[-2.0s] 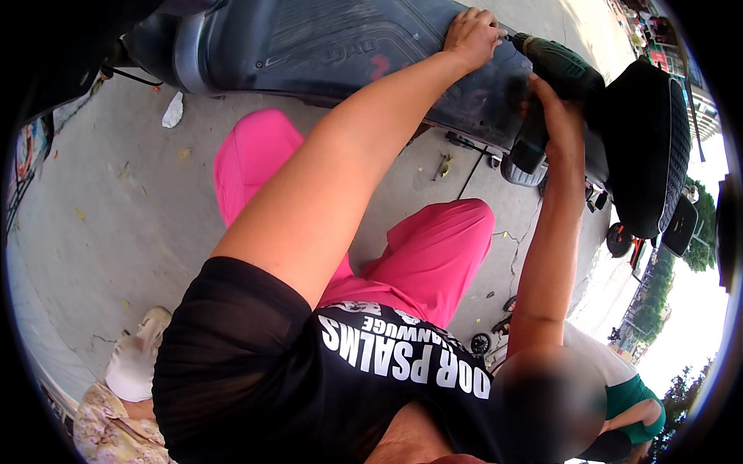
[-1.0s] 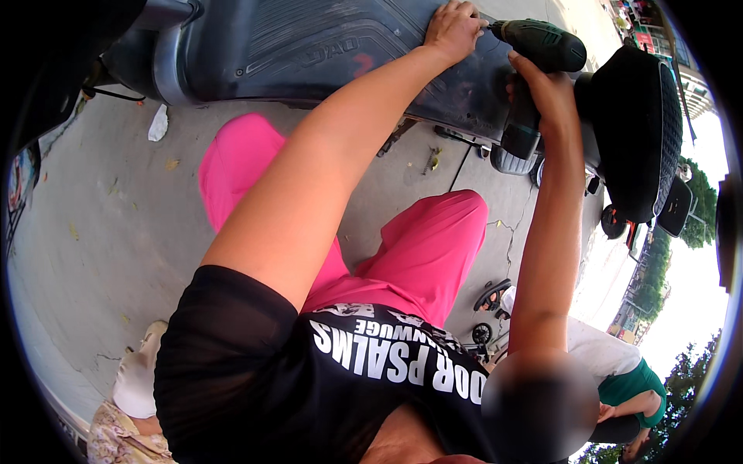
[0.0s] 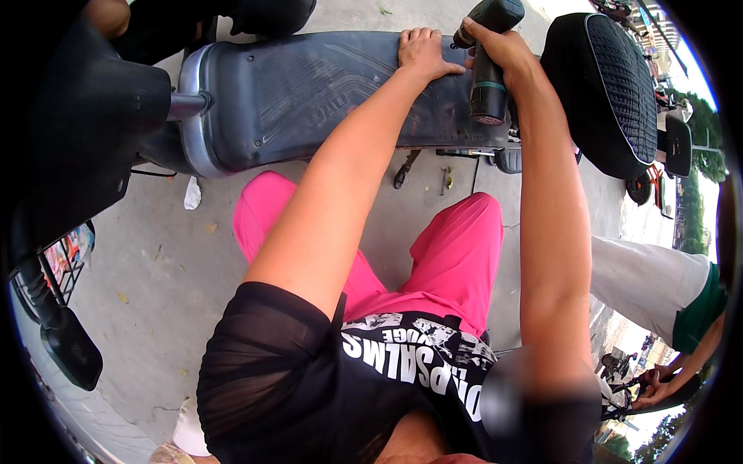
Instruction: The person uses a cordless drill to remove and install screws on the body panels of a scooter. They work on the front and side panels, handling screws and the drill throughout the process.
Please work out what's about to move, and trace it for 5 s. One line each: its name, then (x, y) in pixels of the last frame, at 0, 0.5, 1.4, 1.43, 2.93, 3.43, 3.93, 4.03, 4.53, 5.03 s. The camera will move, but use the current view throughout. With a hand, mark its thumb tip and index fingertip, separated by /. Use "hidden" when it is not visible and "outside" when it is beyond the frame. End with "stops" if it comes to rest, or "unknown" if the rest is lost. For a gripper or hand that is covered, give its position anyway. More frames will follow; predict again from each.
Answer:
green cordless drill: (488, 52) (494, 51) (489, 53) (488, 54) (494, 52) (493, 53) (486, 47) (485, 45) (485, 66) (395, 80)
left hand: (458, 68)/(437, 33) (465, 70)/(439, 34) (463, 69)/(437, 33) (463, 68)/(437, 33) (463, 69)/(438, 33) (463, 70)/(438, 33) (463, 70)/(440, 33) (465, 69)/(442, 36) (393, 71)/(385, 52) (289, 74)/(271, 61)
right hand: (461, 21)/(470, 39) (468, 24)/(473, 42) (462, 27)/(471, 42) (462, 26)/(470, 42) (470, 22)/(474, 41) (467, 22)/(473, 42) (460, 34)/(471, 48) (460, 40)/(470, 52) (464, 63)/(459, 63) (376, 87)/(375, 82)

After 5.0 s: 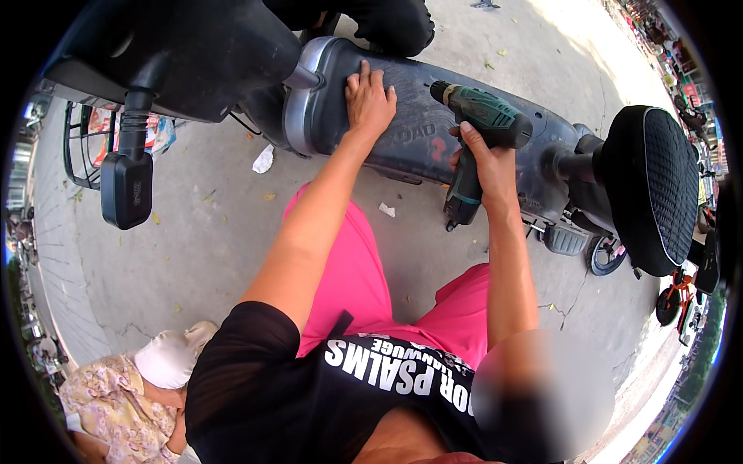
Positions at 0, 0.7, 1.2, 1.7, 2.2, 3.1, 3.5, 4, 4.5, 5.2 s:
green cordless drill: (481, 125) (420, 77) (421, 68) (410, 48) (422, 55) (405, 39) (407, 46) (411, 51) (409, 50) (415, 40)
left hand: (391, 90)/(380, 72) (373, 89)/(366, 69) (373, 91)/(364, 74) (401, 105)/(392, 85) stops
right hand: (464, 125)/(464, 122) (399, 82)/(402, 79) (397, 76)/(402, 77) (393, 68)/(398, 60) (423, 80)/(425, 68) (368, 40)/(386, 48) (368, 47)/(386, 52) (365, 49)/(381, 53) (364, 48)/(382, 53) (383, 38)/(396, 41)

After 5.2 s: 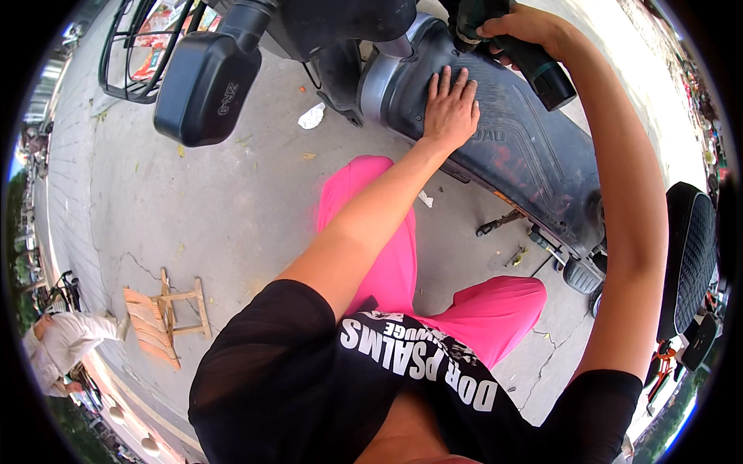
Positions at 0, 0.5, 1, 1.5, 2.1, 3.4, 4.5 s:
green cordless drill: (511, 46) (575, 160) (505, 224) (519, 265) (497, 237) (442, 284) (442, 281)
left hand: (475, 103)/(473, 81) (429, 128)/(435, 114) (324, 350)/(325, 352) (340, 351)/(342, 350) (317, 204)/(319, 195) (429, 209)/(417, 196) outside/(407, 3)
right hand: (482, 34)/(491, 41) (568, 169)/(561, 152) (499, 234)/(497, 220) (495, 235)/(493, 221) (490, 250)/(488, 239) (449, 292)/(458, 275) (448, 294)/(456, 274)

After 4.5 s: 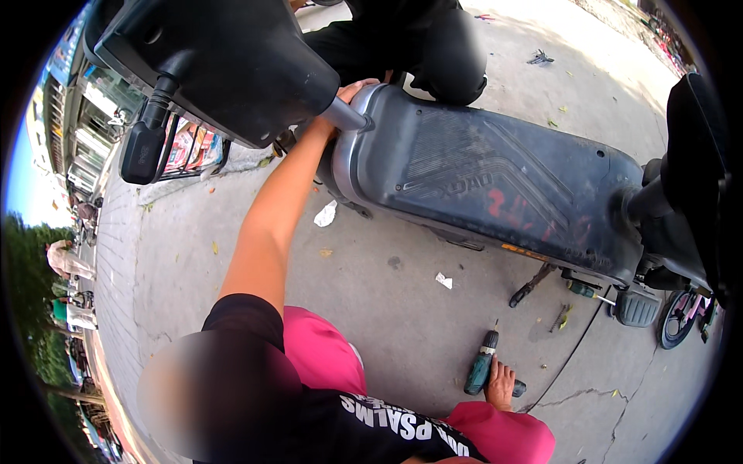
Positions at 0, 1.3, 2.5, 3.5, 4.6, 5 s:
green cordless drill: (483, 365) (476, 363) (471, 360) (469, 359) (479, 351) (461, 342)
left hand: (360, 82)/(377, 82) (358, 307)/(357, 304) (460, 272)/(461, 272) (471, 343)/(463, 335) (480, 358)/(468, 351) (460, 327)/(445, 346)
right hand: (492, 378)/(497, 355) (486, 374)/(492, 351) (473, 372)/(483, 351) (549, 369)/(546, 364) (443, 457)/outside (440, 458)/outside

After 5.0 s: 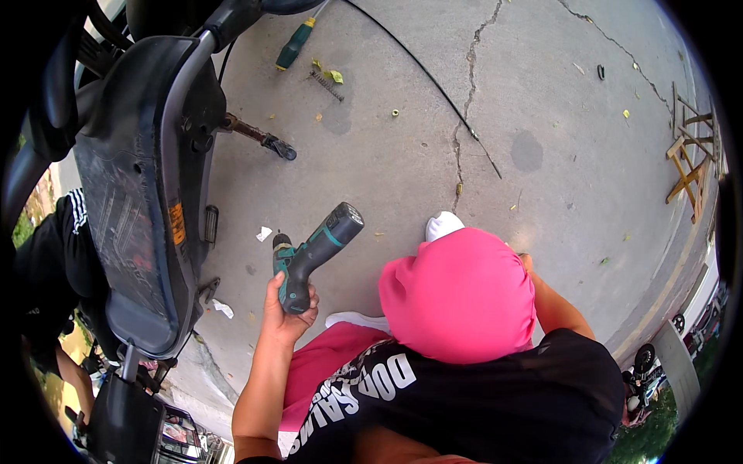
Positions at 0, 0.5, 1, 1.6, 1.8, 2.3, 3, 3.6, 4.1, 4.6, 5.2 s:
green cordless drill: (304, 260) (290, 280) (291, 294) (299, 287) (300, 282) (303, 277) (302, 280) (320, 279) (277, 269) (359, 326) (292, 426)
small brass cylinder: (460, 189) (460, 189) (463, 186) (466, 92) (464, 53) (483, 39) (478, 35) (478, 35) hidden hidden hidden
small dark metal socket: hidden (515, 242) (469, 190) (400, 117) (462, 57) (479, 38) (521, 153) hidden hidden hidden hidden
left hand: (277, 270)/(305, 279) (268, 291)/(296, 296) (272, 308)/(294, 311) (279, 299)/(296, 302) (279, 293)/(295, 298) (282, 288)/(297, 294) (281, 289)/(299, 295) (295, 289)/(315, 297) (260, 304)/(302, 297) (341, 340)/(363, 342) (301, 448)/(296, 425)
right hand: (503, 244)/(508, 262) (504, 241)/(513, 246) (466, 191)/(464, 182) (402, 119)/(399, 109) (458, 57)/(461, 50) (477, 45)/(480, 25) (508, 147)/(518, 154) (493, 246)/(505, 256) (497, 246)/(507, 260) (491, 253)/(492, 249) (327, 432)/(321, 408)

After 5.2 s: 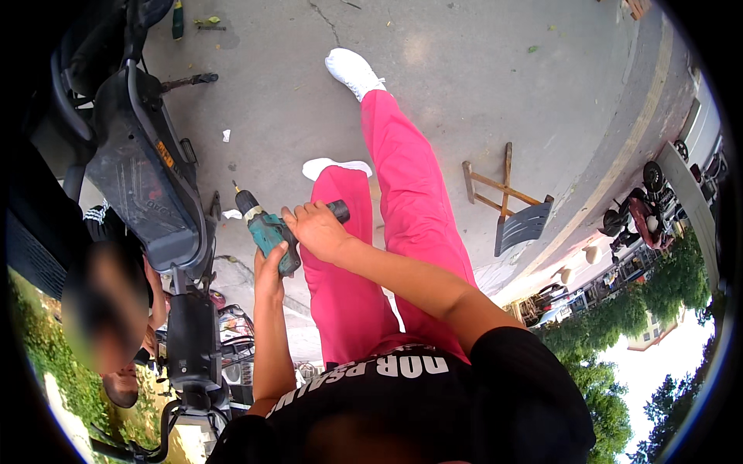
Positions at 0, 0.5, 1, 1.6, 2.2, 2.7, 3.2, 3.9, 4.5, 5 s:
green cordless drill: (276, 232) (278, 294) (311, 310) (313, 319) (399, 313) outside hidden (187, 121) (207, 175) (258, 171)
left hand: (284, 244)/(283, 235) (288, 307)/(283, 292) (329, 339)/(327, 308) (319, 346)/(330, 315) (403, 341)/(422, 315) (540, 266)/(547, 257) (521, 273)/(524, 257) (354, 312)/(358, 295) (178, 218)/(179, 209) (169, 204)/(172, 204)
right hand: (303, 228)/(289, 209) (296, 284)/(287, 269) (347, 298)/(330, 281) (347, 298)/(322, 289) (411, 292)/(391, 290) outside unknown

